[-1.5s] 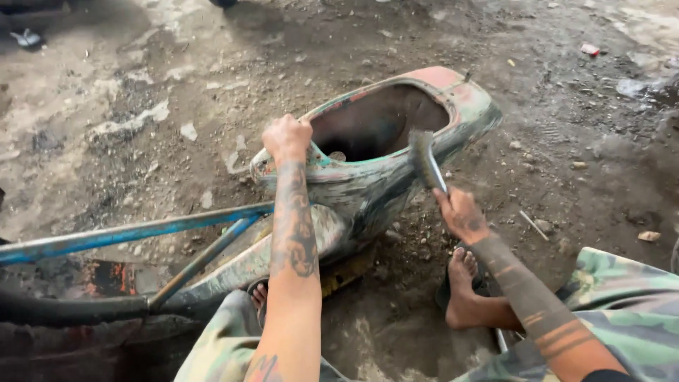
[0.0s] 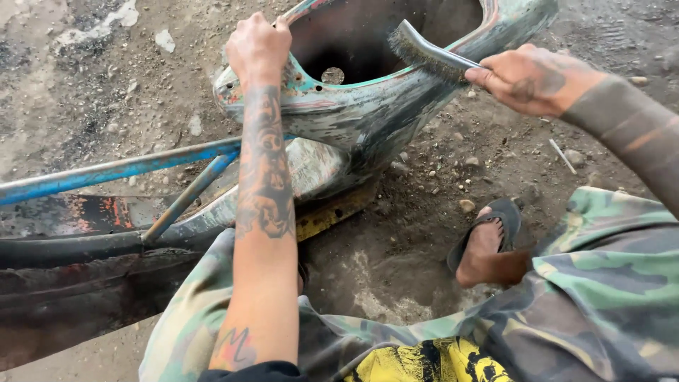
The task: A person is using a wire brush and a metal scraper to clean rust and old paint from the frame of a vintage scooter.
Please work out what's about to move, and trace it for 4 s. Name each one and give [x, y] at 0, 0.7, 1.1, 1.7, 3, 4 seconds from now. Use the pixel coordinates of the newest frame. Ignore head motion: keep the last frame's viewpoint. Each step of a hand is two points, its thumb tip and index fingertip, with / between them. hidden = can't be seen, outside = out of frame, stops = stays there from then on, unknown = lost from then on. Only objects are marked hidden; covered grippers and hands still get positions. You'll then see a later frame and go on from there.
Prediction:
wire brush with metal handle: [446, 57] [523, 2] [517, 12] [465, 42] [500, 33] [494, 22]
left hand: [280, 16]/[262, 27] [276, 19]/[263, 37] [279, 23]/[265, 35] [287, 26]/[269, 40] stops
right hand: [469, 69]/[503, 89] outside outside/[537, 19] [477, 26]/[499, 42] [498, 20]/[509, 29] [490, 15]/[495, 23]

